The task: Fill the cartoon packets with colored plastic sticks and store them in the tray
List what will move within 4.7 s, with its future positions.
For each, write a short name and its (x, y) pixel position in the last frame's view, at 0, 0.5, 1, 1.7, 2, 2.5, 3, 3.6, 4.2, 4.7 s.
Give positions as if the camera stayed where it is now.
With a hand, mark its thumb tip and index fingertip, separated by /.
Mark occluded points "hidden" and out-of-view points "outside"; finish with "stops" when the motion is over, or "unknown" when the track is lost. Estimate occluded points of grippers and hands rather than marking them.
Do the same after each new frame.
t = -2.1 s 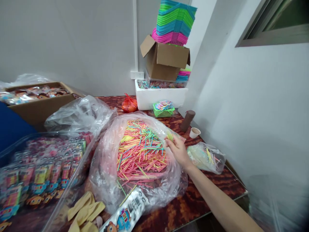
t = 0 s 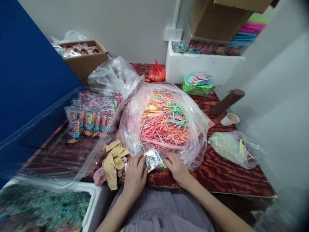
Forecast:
bunch of yellow-green plastic sticks: (165, 166) (177, 151) (176, 155) (174, 155) (173, 156) (173, 155) (179, 146) (157, 133) (176, 149) (166, 138)
clear cartoon packet: (145, 162) (145, 162) (145, 165) (136, 155) (136, 157) (136, 162) (126, 166) (127, 163) (129, 165) (139, 171)
left hand: (147, 165)/(148, 157) (147, 161)/(146, 152) (143, 158)/(143, 161) (134, 149)/(134, 147) (134, 150)/(133, 155) (138, 152)/(138, 154) (125, 155)/(127, 155) (128, 155)/(129, 154) (130, 156)/(132, 156) (142, 156)/(144, 166)
right hand: (165, 164)/(161, 163) (173, 150)/(171, 149) (171, 153)/(167, 154) (170, 154)/(165, 155) (170, 154)/(165, 154) (170, 154)/(165, 155) (174, 147)/(171, 148) (161, 136)/(158, 136) (171, 150)/(170, 151) (164, 134)/(163, 133)

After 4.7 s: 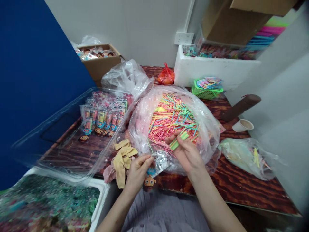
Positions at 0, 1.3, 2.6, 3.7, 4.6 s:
bunch of yellow-green plastic sticks: (179, 140) (158, 149) (139, 134) (141, 132) (141, 132)
clear cartoon packet: (151, 171) (154, 165) (137, 140) (140, 136) (140, 136)
bunch of pink and blue plastic sticks: hidden hidden hidden (188, 112) (187, 139)
left hand: (154, 157)/(155, 167) (152, 157)/(157, 156) (138, 132)/(138, 132) (136, 142)/(135, 138) (145, 146)/(146, 140)
right hand: (177, 136)/(176, 135) (158, 145)/(154, 140) (170, 150)/(166, 149) (188, 120)/(184, 120) (182, 140)/(181, 141)

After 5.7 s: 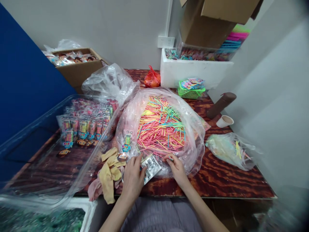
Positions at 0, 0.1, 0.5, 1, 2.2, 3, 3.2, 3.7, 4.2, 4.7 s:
bunch of pink and blue plastic sticks: (170, 159) (170, 158) (171, 158) (171, 159) (170, 159) (170, 157) (167, 147) (155, 149) (138, 163) (129, 166)
clear cartoon packet: (145, 171) (145, 171) (143, 173) (137, 173) (135, 174) (135, 173) (140, 173) (140, 174) (134, 174) (125, 176)
left hand: (144, 165)/(144, 155) (142, 164)/(142, 157) (140, 162)/(141, 166) (135, 164)/(135, 165) (135, 160)/(134, 166) (135, 162)/(137, 160) (141, 162)/(144, 161) (143, 162)/(146, 162) (138, 162)/(141, 158) (130, 158)/(132, 154)
right hand: (167, 158)/(164, 161) (166, 158)/(164, 161) (167, 159)/(164, 161) (167, 159)/(164, 160) (166, 159)/(164, 161) (165, 156)/(162, 157) (165, 144)/(162, 145) (151, 147)/(150, 147) (143, 157)/(139, 152) (135, 161)/(129, 157)

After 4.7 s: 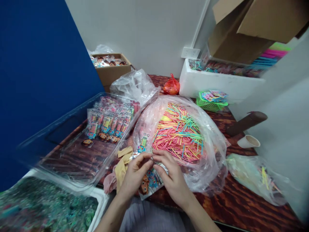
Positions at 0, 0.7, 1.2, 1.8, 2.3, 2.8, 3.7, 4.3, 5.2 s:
bunch of pink and blue plastic sticks: (150, 168) (144, 140) stops
clear cartoon packet: (147, 177) (141, 146) stops
bunch of green plastic sticks: hidden hidden (201, 132) (192, 155) (192, 166) (189, 171) stops
clear cartoon packet: (154, 184) (154, 184) (154, 184) (154, 184) (154, 184) (154, 184) (162, 177) stops
left hand: (152, 160)/(153, 157) (139, 138)/(137, 132) (143, 146)/(143, 141) (152, 154)/(154, 149) (167, 164)/(170, 158) (185, 181)/(188, 163) (157, 165)/(156, 170) (154, 164)/(156, 165) (154, 164)/(156, 163)
right hand: (158, 164)/(153, 159) (200, 138)/(194, 134) (201, 134)/(198, 135) (188, 155)/(185, 155) (185, 165)/(182, 167) (182, 170)/(178, 168) (181, 170)/(178, 171) (181, 170)/(178, 172) (182, 168)/(179, 169)

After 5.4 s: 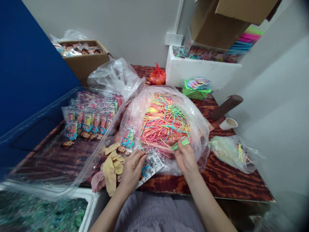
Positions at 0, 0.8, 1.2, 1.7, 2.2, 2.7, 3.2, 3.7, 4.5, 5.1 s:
bunch of green plastic sticks: (180, 144) (147, 157) (142, 161) (129, 135) stops
clear cartoon packet: (144, 168) (140, 167) (137, 168) (125, 139) (129, 135) (129, 139) stops
bunch of yellow and orange plastic sticks: hidden hidden hidden hidden hidden hidden hidden (158, 135) (173, 154) (174, 155)
left hand: (146, 156)/(148, 156) (143, 157)/(146, 155) (139, 157)/(140, 154) (126, 132)/(126, 133) (130, 133)/(129, 130) (130, 133)/(128, 128) (131, 134)/(127, 124) (156, 135)/(154, 126) (149, 160)/(151, 153) (147, 164)/(146, 155)
right hand: (177, 142)/(175, 142) (153, 149)/(150, 146) (141, 156)/(135, 150) (169, 127)/(165, 127) (165, 126)/(162, 125) (168, 117)/(167, 118) (169, 117)/(167, 118) (161, 139)/(161, 140) (168, 155)/(165, 157) (172, 156)/(168, 158)

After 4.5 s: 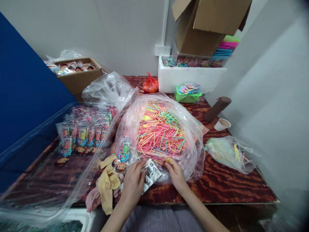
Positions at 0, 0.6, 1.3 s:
left hand: (145, 170)/(147, 162) (144, 175)/(142, 165) (138, 170)/(140, 171)

